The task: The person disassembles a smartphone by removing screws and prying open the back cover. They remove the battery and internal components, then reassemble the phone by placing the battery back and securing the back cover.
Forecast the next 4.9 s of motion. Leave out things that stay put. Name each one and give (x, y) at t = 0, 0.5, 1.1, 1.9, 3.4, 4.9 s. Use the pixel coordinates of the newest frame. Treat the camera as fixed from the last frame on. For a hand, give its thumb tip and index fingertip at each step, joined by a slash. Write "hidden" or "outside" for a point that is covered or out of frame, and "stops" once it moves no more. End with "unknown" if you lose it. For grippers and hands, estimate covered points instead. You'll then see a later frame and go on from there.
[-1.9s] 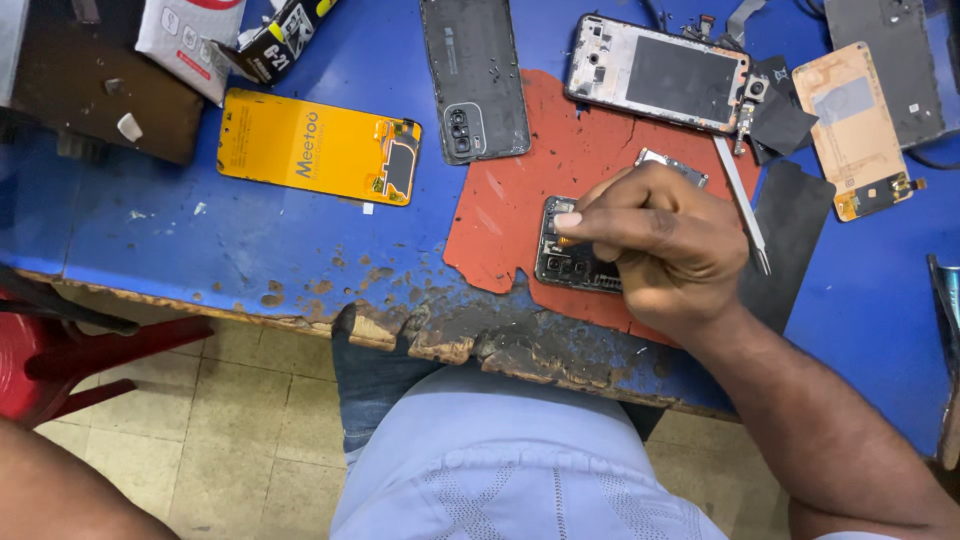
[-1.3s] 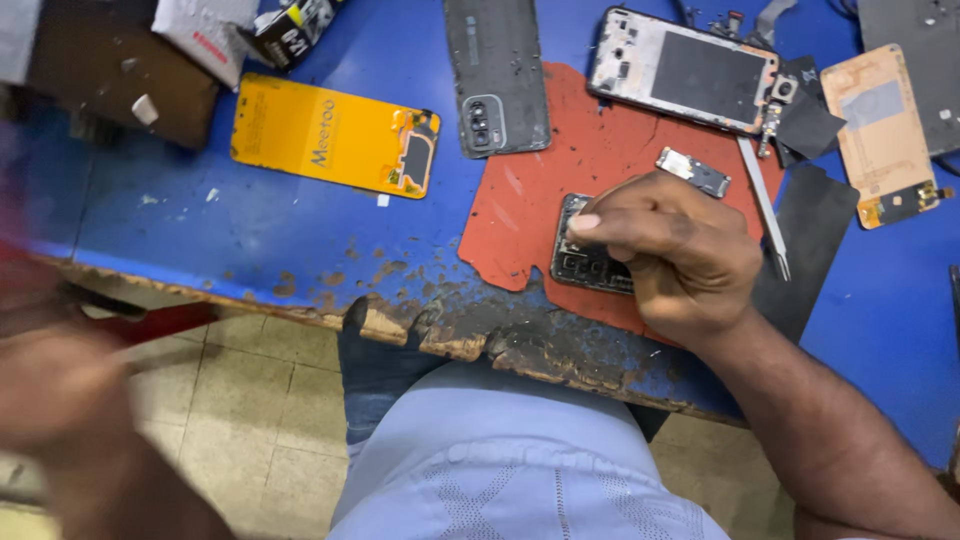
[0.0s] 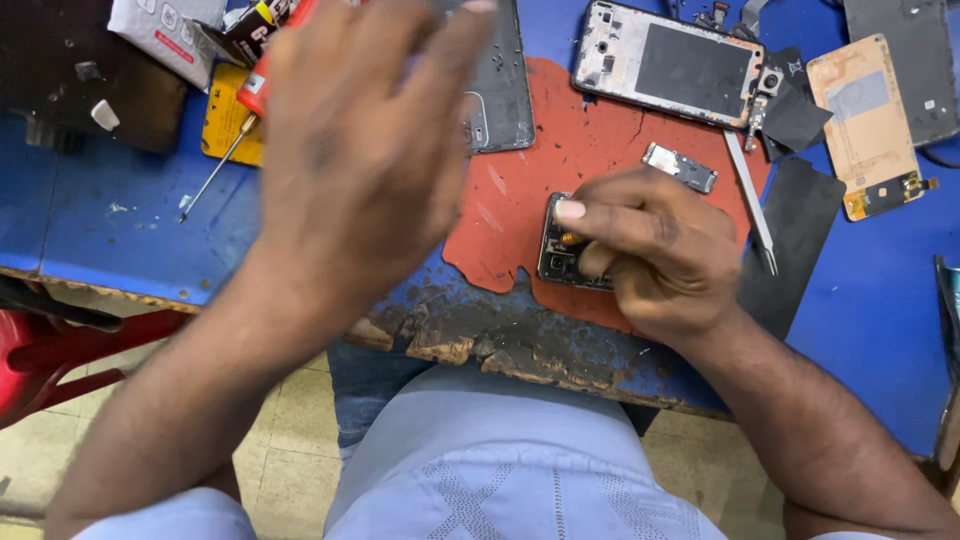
thin yellow precision screwdriver: (570, 237) (737, 203) (790, 183) (741, 212) (623, 201) (615, 193)
left hand: (427, 115)/(463, 32) (585, 189)/(606, 168) (592, 185)/(579, 169) (593, 186)/(595, 174) (567, 223)/(569, 193) (566, 232)/(571, 198)
right hand: (618, 234)/(572, 214) (742, 195)/(799, 171) (783, 170)/(848, 164) (785, 205)/(838, 217) (629, 205)/(642, 171) (630, 192)/(619, 152)

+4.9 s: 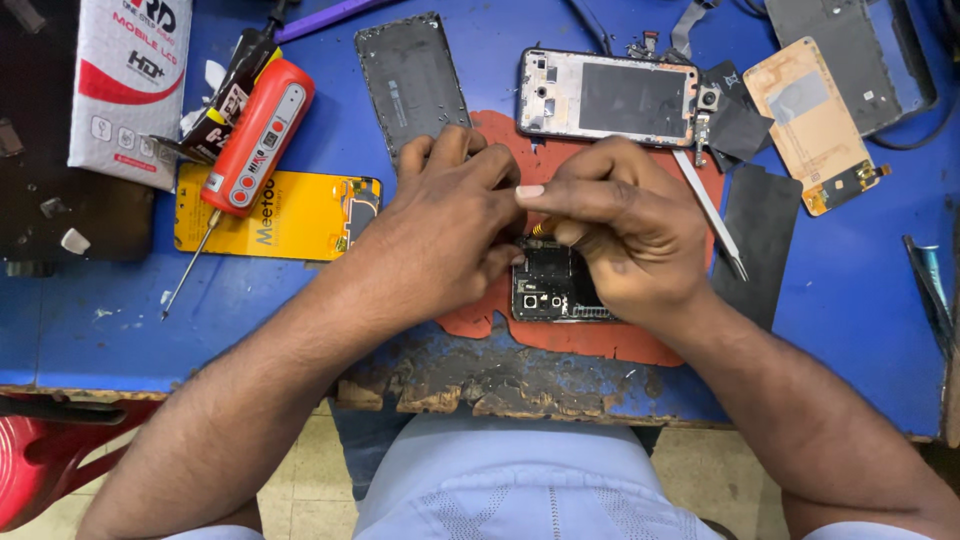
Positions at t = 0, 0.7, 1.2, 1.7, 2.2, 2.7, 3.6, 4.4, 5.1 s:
thin yellow precision screwdriver: (542, 225) (566, 217) (564, 253) (548, 261) hidden hidden hidden hidden hidden
left hand: (512, 261)/(512, 229) (504, 240)/(507, 219) stops
right hand: (560, 220)/(532, 189) (584, 213)/(561, 169) (559, 248)/(552, 211) (547, 255)/(527, 226) (524, 308)/(501, 310) (552, 281)/(508, 288) (556, 272)/(507, 276) (552, 300)/(508, 298) (535, 283)/(505, 266)

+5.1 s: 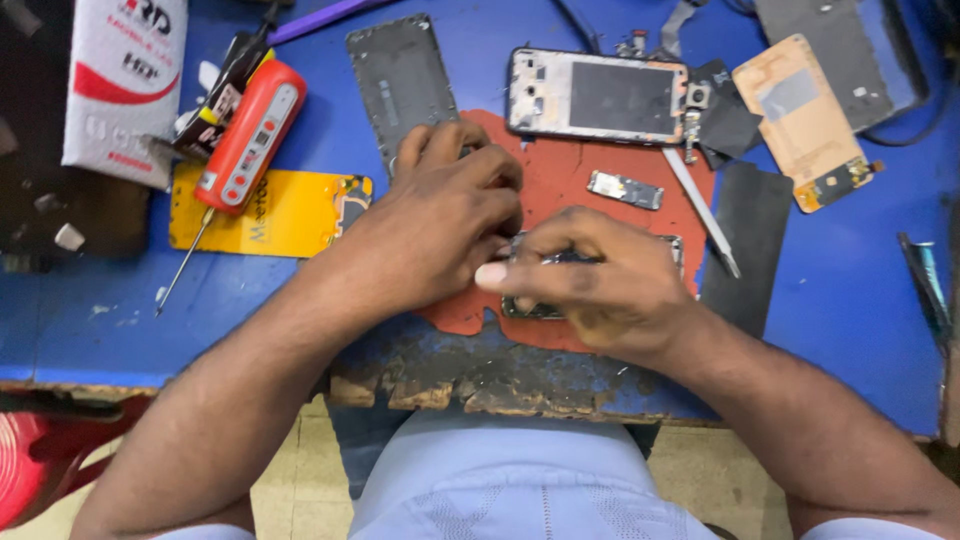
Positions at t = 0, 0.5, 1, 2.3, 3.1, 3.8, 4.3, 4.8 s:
thin yellow precision screwdriver: hidden hidden hidden (815, 159) (644, 350) (642, 348) (642, 344) (650, 342)
left hand: (498, 246)/(503, 230) (496, 243)/(505, 225) (496, 241)/(506, 223) (451, 157)/(471, 148) (539, 281)/(575, 263) (536, 328)/(558, 263) (543, 332)/(577, 247) (541, 338)/(580, 241)
right hand: (528, 284)/(494, 266) (517, 303)/(496, 274) (525, 289)/(512, 266) (775, 194)/(762, 144) (635, 357)/(590, 298) (639, 339)/(577, 294) (632, 334)/(569, 283) (637, 313)/(575, 284)

